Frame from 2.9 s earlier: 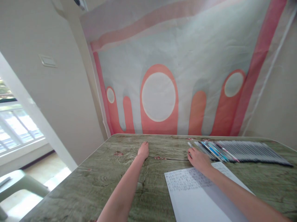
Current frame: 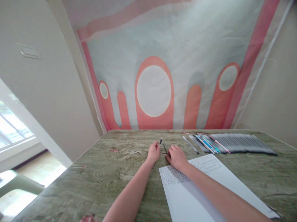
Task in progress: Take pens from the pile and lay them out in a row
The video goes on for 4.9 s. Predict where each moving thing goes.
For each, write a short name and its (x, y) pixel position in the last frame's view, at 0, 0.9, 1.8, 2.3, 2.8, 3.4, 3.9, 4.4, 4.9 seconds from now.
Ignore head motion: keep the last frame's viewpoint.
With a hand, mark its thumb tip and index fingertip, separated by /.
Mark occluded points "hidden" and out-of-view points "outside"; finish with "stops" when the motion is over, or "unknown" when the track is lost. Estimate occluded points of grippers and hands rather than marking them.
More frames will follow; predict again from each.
clear pen with black grip: (158, 144) (152, 141) (165, 146) (165, 146) (159, 143) (165, 145) stops
thin ink refill: (165, 148) (165, 143) (181, 137) (178, 137) (163, 135) hidden hidden hidden hidden
left hand: (160, 146)/(160, 142) (153, 141)/(153, 139) (165, 148)/(169, 145) (165, 148)/(169, 144) (160, 145)/(161, 140) (165, 148)/(169, 144) stops
right hand: (167, 156)/(170, 155) (171, 148)/(170, 148) (179, 139)/(177, 141) (175, 142)/(173, 142) (170, 152)/(170, 154) (180, 140)/(177, 138) (177, 141)/(175, 140) (175, 143)/(174, 145) (175, 143)/(172, 143)

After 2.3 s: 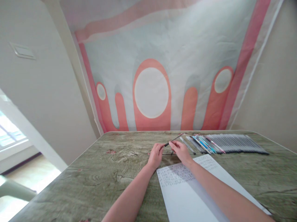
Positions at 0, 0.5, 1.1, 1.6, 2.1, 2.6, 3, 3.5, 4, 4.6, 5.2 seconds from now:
clear pen with black grip: (162, 147) (157, 144) (162, 147) (163, 147) (164, 148) (164, 148) (166, 147) (166, 146) (164, 145) (187, 159) (254, 184)
thin ink refill: (175, 139) (161, 137) hidden hidden hidden hidden hidden hidden hidden hidden hidden
left hand: (163, 149)/(166, 145) (158, 147)/(159, 142) (163, 149)/(166, 146) (163, 150)/(167, 146) (164, 150)/(168, 147) (163, 150)/(168, 146) (164, 149)/(168, 146) (166, 150)/(169, 146) (165, 150)/(167, 145) (169, 154)/(169, 146) (215, 200)/(219, 184)
right hand: (172, 143)/(170, 143) (168, 153)/(167, 155) (177, 141)/(175, 139) (174, 143)/(172, 141) (172, 144)/(172, 146) (172, 145)/(169, 144) (173, 143)/(169, 142) (174, 142)/(170, 143) (173, 144)/(170, 145) (184, 158)/(182, 153) (246, 184)/(241, 169)

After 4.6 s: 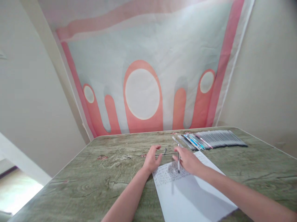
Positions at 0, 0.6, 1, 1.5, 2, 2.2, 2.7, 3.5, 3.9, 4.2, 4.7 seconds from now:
clear pen with black grip: (179, 158) (237, 175) (247, 164) (217, 156) (216, 158) (216, 158) (216, 159) (217, 159) stops
left hand: (162, 155)/(162, 147) (204, 195)/(208, 179) (223, 202)/(219, 184) (224, 200)/(220, 182) (221, 197)/(218, 181) stops
right hand: (176, 157)/(174, 153) (231, 176)/(226, 162) (239, 162)/(232, 152) (206, 158)/(208, 161) (207, 160)/(209, 163) (207, 159)/(208, 162) (208, 160)/(210, 163) stops

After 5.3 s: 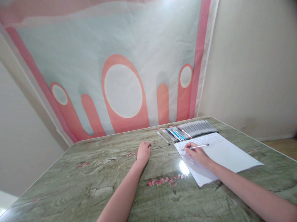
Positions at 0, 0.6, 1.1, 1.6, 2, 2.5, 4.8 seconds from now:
clear pen with black grip: (197, 147) (195, 163) (185, 167) (187, 167) (187, 169) (176, 161) (162, 137)
small pen cap: (150, 146) (165, 148) (168, 150) (174, 152) (176, 156) (165, 151) hidden
left hand: (150, 147)/(151, 145) (165, 145)/(166, 145) (166, 148)/(166, 146) (171, 150)/(172, 150) (173, 152)/(173, 152) (167, 149)/(165, 147) unknown
right hand: (186, 149)/(187, 151) (184, 157)/(180, 154) (182, 166)/(174, 159) (183, 164)/(181, 164) (183, 165)/(182, 167) (181, 159)/(177, 156) (165, 161)/(161, 161)

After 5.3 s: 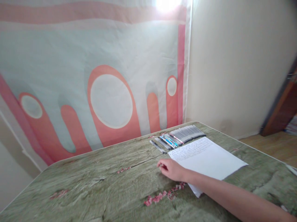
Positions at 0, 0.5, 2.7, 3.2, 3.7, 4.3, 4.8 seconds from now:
bunch of assorted pens: (170, 141) (170, 141) (142, 158) (129, 170) (122, 179) (116, 175) (58, 180)
right hand: (163, 168)/(159, 168) (179, 135)/(181, 135) unknown

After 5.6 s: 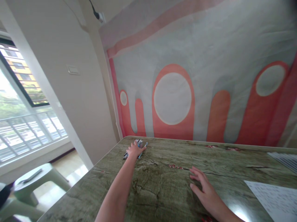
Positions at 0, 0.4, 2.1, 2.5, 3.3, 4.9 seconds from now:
bunch of grey pens: (286, 161) (286, 161) (286, 161) outside (270, 155) (142, 139)
left hand: (144, 147)/(135, 141) (136, 145)/(133, 144) (157, 148)/(154, 143) (172, 163)/(172, 157) (171, 163)/(172, 160) (146, 143)/(143, 140)
right hand: (194, 185)/(191, 172) (194, 185)/(191, 174) (242, 144)/(253, 136) (288, 160)/outside (279, 164)/(274, 154) (190, 195)/(184, 186)

